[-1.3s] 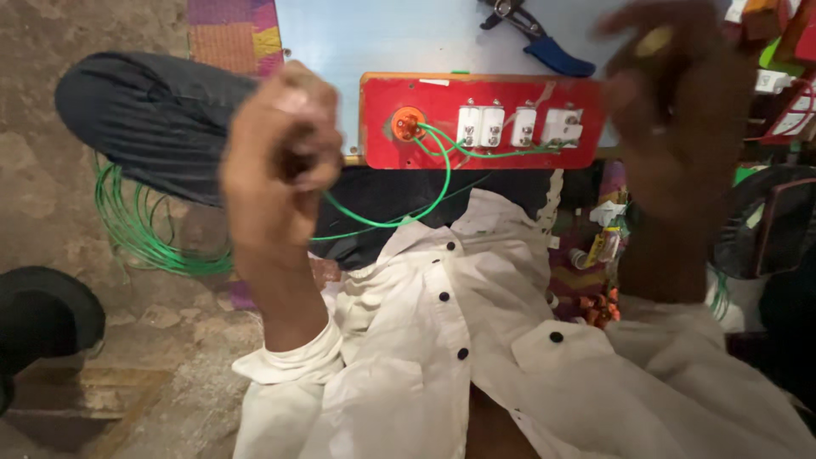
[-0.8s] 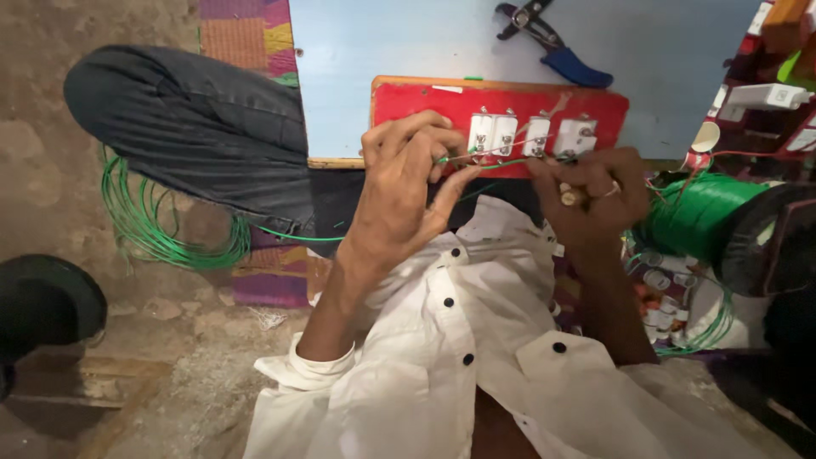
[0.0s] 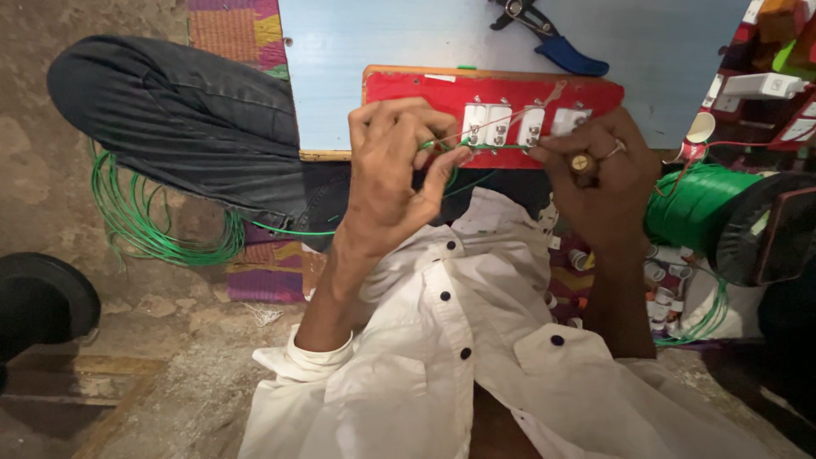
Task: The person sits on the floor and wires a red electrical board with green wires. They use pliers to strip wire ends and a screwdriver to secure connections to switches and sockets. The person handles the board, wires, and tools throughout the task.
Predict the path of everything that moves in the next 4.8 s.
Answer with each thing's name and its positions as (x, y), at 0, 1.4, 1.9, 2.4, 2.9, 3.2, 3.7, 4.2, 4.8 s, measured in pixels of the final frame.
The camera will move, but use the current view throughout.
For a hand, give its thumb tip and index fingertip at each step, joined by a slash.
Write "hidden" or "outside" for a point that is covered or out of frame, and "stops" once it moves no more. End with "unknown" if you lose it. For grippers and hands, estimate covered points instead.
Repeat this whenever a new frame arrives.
yellow-handled screwdriver: (581, 164) (572, 168) (563, 162) (532, 142) hidden hidden hidden (578, 272) (568, 165)
short green wire: (446, 147) (495, 139) (496, 131) (464, 145) (462, 142) (461, 144) (474, 139) (437, 174) (436, 169)
left hand: (458, 154)/(442, 139) (517, 137)/(512, 121) (523, 131)/(511, 106) (493, 133)/(469, 127) (493, 132)/(473, 116) (492, 126)/(464, 122) (513, 130)/(497, 115) (484, 171)/(469, 163) (405, 148)/(413, 119)
right hand: (531, 148)/(554, 145) (549, 212)/(587, 183) (587, 188)/(609, 173) (586, 172)/(585, 141) (535, 190)/(528, 178) (698, 138)/(689, 78) (561, 132)/(551, 125) (552, 176)/(561, 174) (512, 150)/(530, 146)

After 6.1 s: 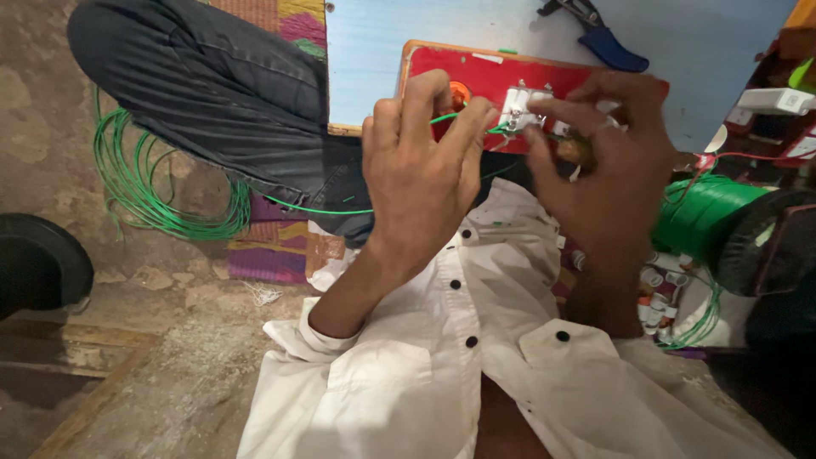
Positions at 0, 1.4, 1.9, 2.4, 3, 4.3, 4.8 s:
yellow-handled screwdriver: (571, 150) (593, 157) (597, 161) (577, 159) (644, 152) (560, 142) (588, 159)
short green wire: (453, 119) (506, 133) (507, 135) (522, 134) (528, 135) (537, 127) (494, 126)
left hand: (483, 122)/(485, 104) (491, 137)/(513, 92) (485, 128)/(502, 109) (494, 122)/(500, 100) (530, 138)/(514, 101) (522, 125)/(524, 101) (552, 137)/(536, 91)
right hand: (535, 138)/(545, 114) (555, 132)/(565, 116) (562, 135)/(571, 113) (566, 128)/(573, 115) (682, 191)/(693, 167) (578, 167)/(583, 148) (615, 176)/(636, 149)

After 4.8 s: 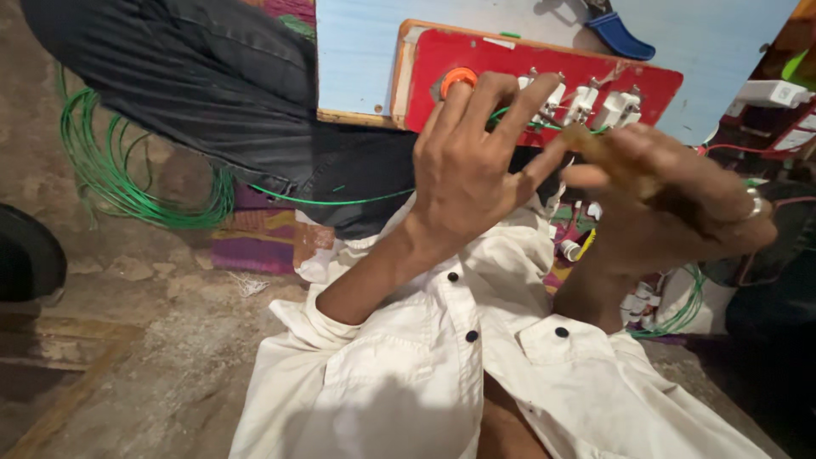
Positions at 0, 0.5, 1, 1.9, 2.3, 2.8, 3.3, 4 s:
wooden switch box: (529, 42) (530, 40) (534, 41) (533, 42) (531, 44) (532, 42) (532, 44) (538, 73)
yellow-handled screwdriver: (599, 156) (634, 142) (601, 143) (670, 157) (645, 152) (636, 142) (597, 169) (504, 32)
short green wire: (500, 117) (500, 116) (501, 116) (417, 157) (414, 152) (413, 147) (411, 147) (450, 158)
left hand: (560, 130)/(547, 81) (551, 119)/(554, 102) (546, 121)/(562, 94) (585, 145)/(575, 98) (578, 130)/(585, 111) (575, 128)/(583, 105) (573, 129)/(585, 99) (478, 170)/(451, 129)
right hand: (626, 173)/(651, 147) (661, 160)/(723, 133) (632, 184)/(671, 154) (685, 188)/(747, 155) (662, 177)/(710, 147) (627, 187)/(648, 180) (615, 196)/(655, 171) (460, 198)/(476, 109)

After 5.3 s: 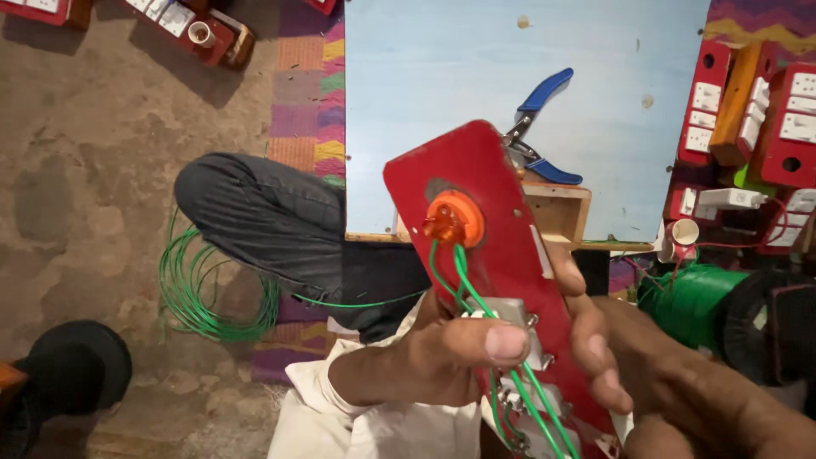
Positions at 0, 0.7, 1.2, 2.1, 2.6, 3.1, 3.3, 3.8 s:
red switch panel with green wiring: (504, 300) (534, 152) (548, 170) (478, 226) (480, 223) (482, 226) (483, 225) (510, 154)
wooden switch box: (535, 214) (535, 214) (535, 214) (535, 214) (551, 179) (559, 185) (550, 182) (528, 185)
short green wire: (491, 325) (486, 262) (499, 207) hidden hidden hidden hidden (425, 205)
left hand: (508, 341)/(552, 290) (509, 185)/(512, 146) (489, 223)/(498, 206) (490, 291)/(475, 258) (481, 266)/(477, 190) (460, 268)/(475, 191) (461, 269)/(482, 187) (481, 197)/(488, 139)
right hand: (633, 420)/(620, 360) (527, 256)/(567, 171) (546, 226)/(598, 183) (502, 274)/(487, 207) unknown

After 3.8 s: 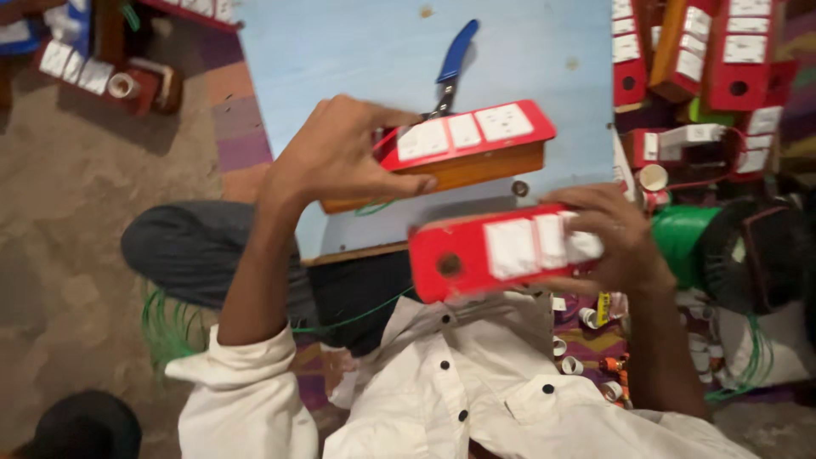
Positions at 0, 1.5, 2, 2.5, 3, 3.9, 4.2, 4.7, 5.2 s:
red switch panel with round hole: (504, 252) (452, 189) (460, 209) (444, 216) (450, 215) (455, 210) (446, 208) stops
wooden switch box: (485, 215) (436, 157) (463, 174) (456, 182) (465, 181) (465, 179) (440, 198) stops
orange and brass bulb holder base: hidden hidden hidden hidden hidden hidden (572, 317) (477, 299) (350, 275)
white bulb holder collar: hidden hidden hidden hidden hidden hidden (543, 296) (402, 317) (467, 227)
left hand: (425, 188)/(421, 127) (296, 118)/(258, 71) (425, 260)/(407, 189) (421, 254)/(391, 208) (424, 254)/(392, 208) (428, 257)/(392, 206) (475, 315)/(468, 288) (386, 286)/(422, 278) (363, 280)/(341, 261)
right hand: (537, 277)/(567, 229) (471, 214)/(511, 168) (650, 195)/(658, 195) (573, 375)/(600, 384) (608, 332)/(618, 329) (551, 317)/(556, 296) (544, 322)/(556, 304) (405, 339)/(407, 317) (442, 253)/(429, 193)

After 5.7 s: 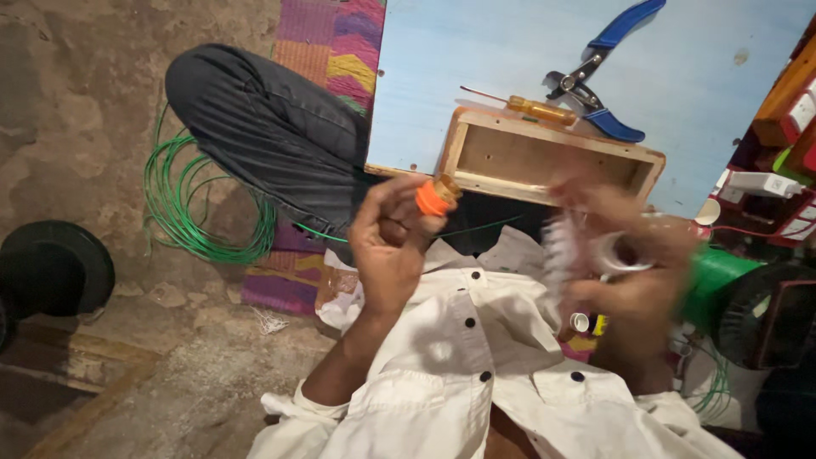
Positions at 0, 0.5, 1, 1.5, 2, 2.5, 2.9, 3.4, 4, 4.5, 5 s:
red switch panel with round hole: (564, 255) (462, 248) (460, 248) (467, 251) (477, 252) (471, 251) (470, 256) (497, 292) (449, 255) (439, 250) (441, 247)
orange and brass bulb holder base: (437, 196) (467, 210) (461, 225) (466, 226) (475, 240) (468, 242) (479, 265) (494, 294) hidden hidden hidden
white bulb holder collar: (622, 254) (505, 256) (505, 224) (504, 223) (500, 233) (493, 232) (492, 245) (521, 294) (456, 234) (437, 214) (439, 208)
left hand: (440, 212)/(422, 175) (457, 223)/(458, 201) (432, 237)/(462, 199) (442, 236)/(477, 203) (452, 248)/(492, 218) (445, 250)/(484, 221) (467, 276)/(480, 240) (482, 324)/(524, 309) (435, 265)/(458, 237) (423, 242)/(425, 203) (417, 238)/(428, 194)
right hand: (551, 277)/(570, 192) (465, 280)/(461, 226) (494, 251)/(505, 220) (491, 249)/(499, 199) (514, 243)/(499, 217) (514, 275)/(538, 231) (495, 301)/(507, 219) (521, 312)/(538, 309) (475, 196)/(461, 164) (455, 208)/(462, 169) (511, 194)/(463, 170)

